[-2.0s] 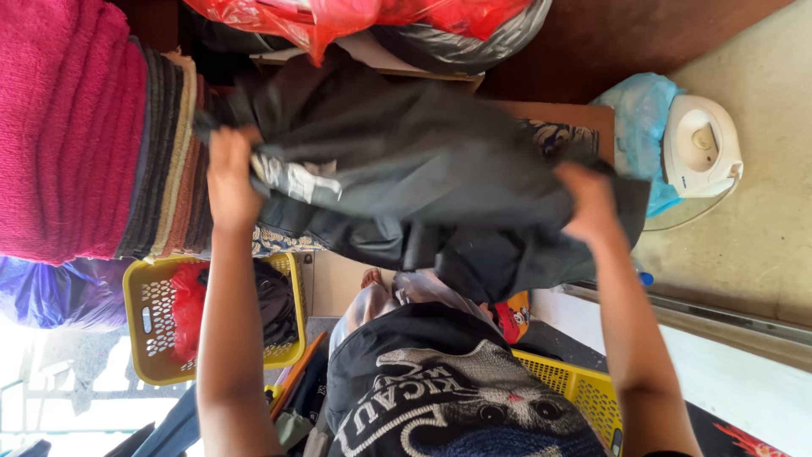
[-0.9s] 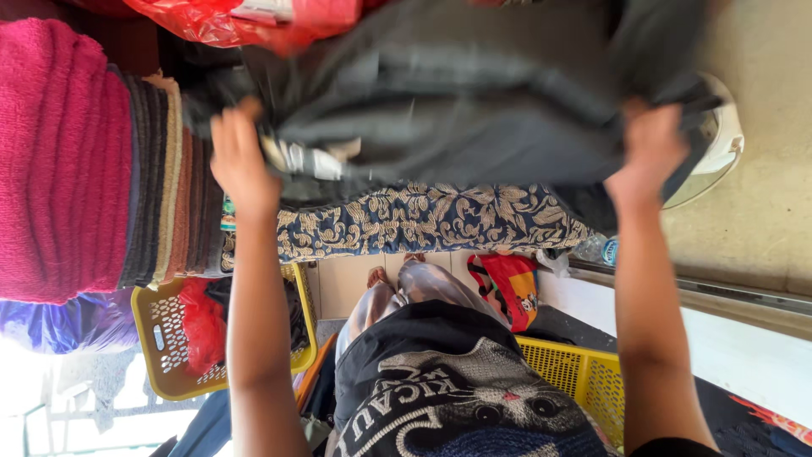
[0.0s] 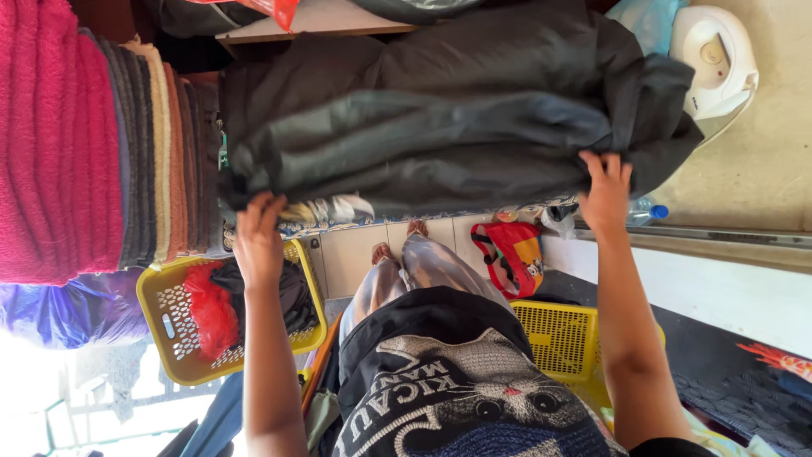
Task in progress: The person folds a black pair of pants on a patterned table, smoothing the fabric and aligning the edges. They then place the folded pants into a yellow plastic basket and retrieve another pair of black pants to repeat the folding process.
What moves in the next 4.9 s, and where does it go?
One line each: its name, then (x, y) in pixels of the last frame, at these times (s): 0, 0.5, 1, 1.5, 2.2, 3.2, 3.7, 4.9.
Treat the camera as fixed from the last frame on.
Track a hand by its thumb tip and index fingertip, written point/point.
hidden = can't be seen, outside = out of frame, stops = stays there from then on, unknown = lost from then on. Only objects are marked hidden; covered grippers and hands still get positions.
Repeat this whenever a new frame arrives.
black garment with gold and white logo: (444, 127) (440, 138) (448, 138) (467, 123) (469, 111) (508, 119) (477, 122) (484, 116)
left hand: (266, 224)/(280, 192) (279, 213)/(247, 220) (357, 220)/(332, 188) (304, 97)/(306, 105) (369, 189)/(373, 156) (334, 189)/(347, 166) (286, 169)/(267, 130) (365, 137)/(372, 111)
right hand: (587, 190)/(589, 148) (417, 204)/(421, 161) (369, 201)/(369, 158) (378, 212)/(361, 170) (319, 106)/(310, 57) (382, 122)/(367, 89) (561, 148)/(579, 142) (447, 207)/(445, 189)

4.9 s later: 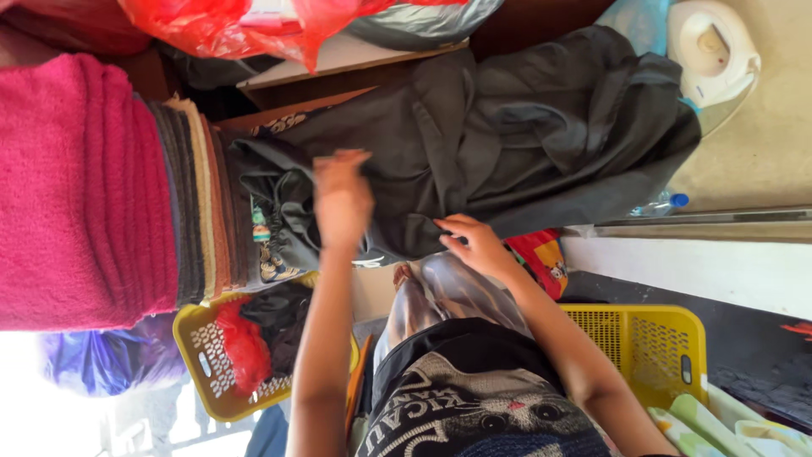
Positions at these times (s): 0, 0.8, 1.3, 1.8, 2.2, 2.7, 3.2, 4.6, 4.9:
black garment with gold and white logo: (469, 152) (475, 149) (487, 137) (474, 157) (500, 133) (482, 157) (484, 160) (465, 167) (493, 152)
left hand: (357, 184)/(361, 160) (497, 198)/(522, 172) (471, 198)/(447, 130) (531, 166)/(542, 142) (507, 188)/(538, 171) (490, 197)/(485, 161) (478, 191)/(468, 144) (499, 104)/(511, 83) (526, 81)/(529, 46)
right hand: (443, 242)/(440, 224) (514, 88)/(542, 52) (573, 176)/(555, 170) (560, 92)/(586, 57) (605, 131)/(618, 104) (638, 116)/(661, 86) (614, 172)/(614, 157) (738, 53)/(734, 55) (756, 53)/(801, 40)

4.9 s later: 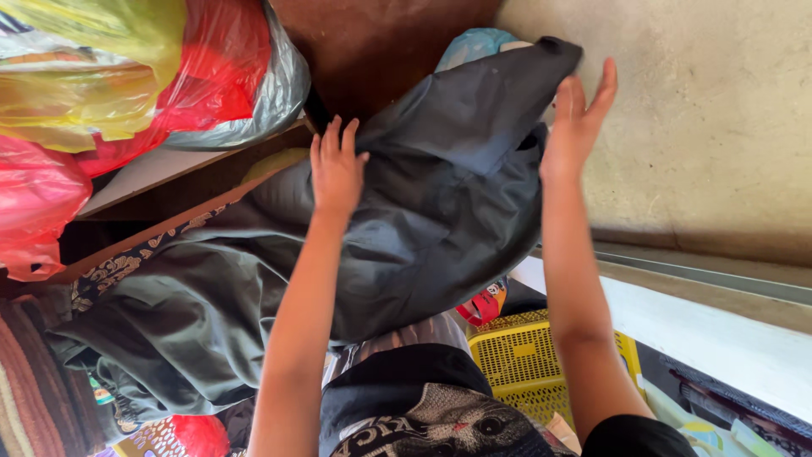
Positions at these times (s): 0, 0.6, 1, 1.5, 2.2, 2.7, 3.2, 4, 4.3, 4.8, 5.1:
black garment with gold and white logo: (332, 251) (326, 251) (338, 248) (327, 253) (326, 234) (309, 259) (332, 222) (332, 231) (344, 228) (336, 238) (342, 227)
left hand: (365, 154)/(354, 122) (378, 233)/(359, 202) (216, 343)/(171, 347) (132, 344)/(82, 313) (241, 357)/(205, 369) (168, 443)/(185, 443) (106, 366)/(112, 362) (182, 332)/(148, 322) (184, 329)/(145, 311) (366, 302)/(347, 273) (425, 280)/(415, 241)
right hand: (566, 89)/(608, 65) (405, 219)/(407, 184) (321, 289)/(304, 263) (235, 365)/(207, 334) (354, 328)/(347, 325) (344, 295)/(339, 290) (339, 194)/(349, 189) (292, 301)/(277, 265) (354, 257)/(357, 223) (448, 233)/(452, 220) (476, 196)/(495, 174)

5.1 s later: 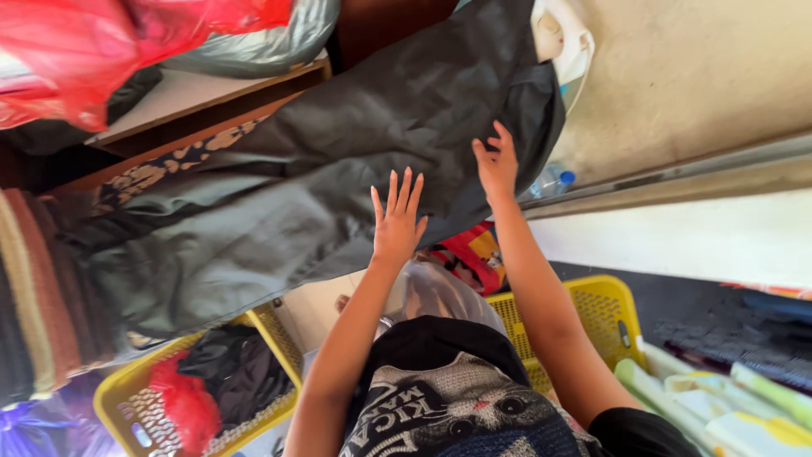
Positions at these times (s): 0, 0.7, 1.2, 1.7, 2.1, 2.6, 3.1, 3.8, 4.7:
black garment with gold and white logo: (343, 178) (345, 184) (361, 180) (361, 180) (352, 178) (361, 177) (335, 195) (375, 181) (380, 177)
left hand: (424, 221)/(418, 179) (428, 232)/(422, 174) (327, 261)/(302, 248) (167, 345)/(139, 355) (163, 307)/(141, 325) (170, 279)/(114, 276) (88, 343)/(54, 307) (303, 224)/(269, 176) (359, 230)/(345, 203)
right hand: (475, 146)/(493, 125) (489, 171)/(489, 160) (381, 200)/(375, 166) (223, 294)/(197, 265) (228, 277)/(212, 243) (222, 276)/(214, 242) (211, 291)/(203, 253) (345, 194)/(332, 163) (393, 170)/(403, 127)

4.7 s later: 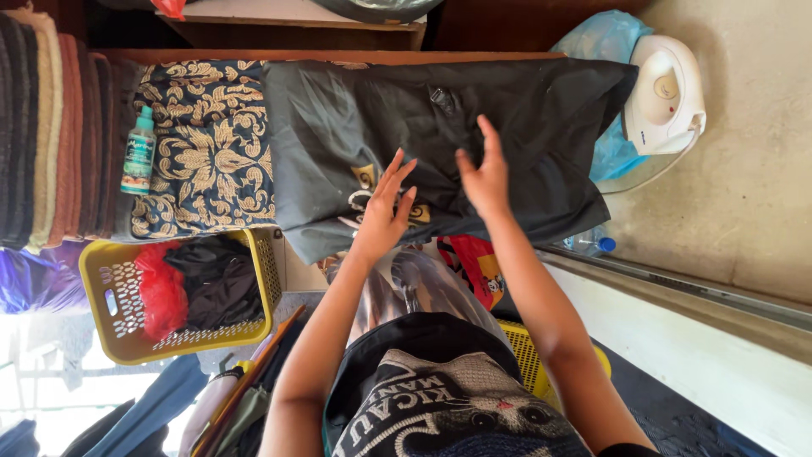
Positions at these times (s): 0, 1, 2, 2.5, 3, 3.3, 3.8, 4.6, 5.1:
black garment with gold and white logo: (438, 152) (448, 146) (404, 151) (394, 149) (399, 152) (405, 155) (395, 145) (406, 130) (397, 143)
left hand: (410, 187)/(410, 157) (310, 163)/(275, 143) (334, 131)/(311, 90) (331, 131)/(306, 89) (356, 123)/(344, 78) (373, 128)/(359, 81) (242, 164)/(234, 136) (245, 241)/(220, 204) (202, 254)/(190, 213)
right hand: (461, 150)/(491, 115) (393, 184)/(401, 149) (465, 98)/(469, 84) (464, 133)/(482, 121) (438, 125)/(451, 91) (457, 119)/(475, 106) (394, 152)/(400, 119) (314, 244)/(283, 195) (300, 225)/(265, 206)

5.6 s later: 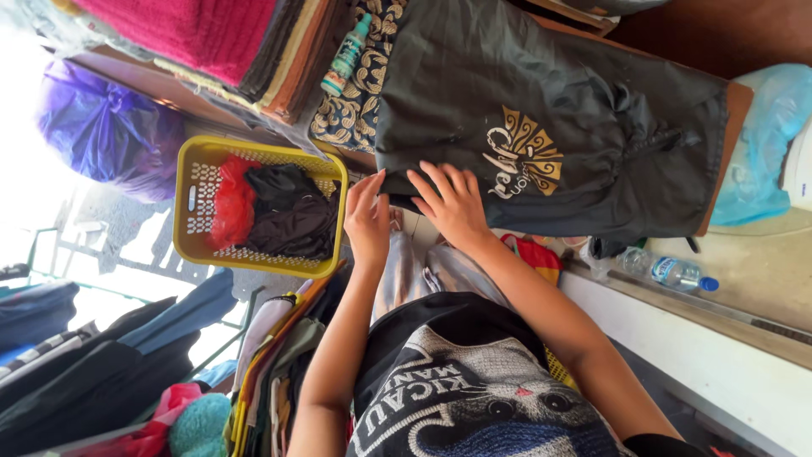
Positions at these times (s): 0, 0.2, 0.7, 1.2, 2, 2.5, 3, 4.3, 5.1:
black garment with gold and white logo: (546, 127) (549, 118) (553, 112) (545, 112) (553, 95) (562, 89) (555, 96) (513, 114) (517, 120)
left hand: (383, 193)/(380, 171) (382, 197)/(380, 182) (384, 191)/(405, 170) (395, 159)/(401, 136) (430, 7)/(411, 12) (436, 9)/outside (417, 68)/(379, 42) (592, 124)/(586, 99) (588, 84)/(579, 72)
right hand: (419, 198)/(415, 174) (432, 185)/(421, 165) (420, 219)/(434, 163) (502, 204)/(513, 155) (657, 175)/(646, 159) (728, 108)/(738, 98) (558, 179)/(574, 122) (682, 124)/(692, 123) (641, 106)/(663, 78)

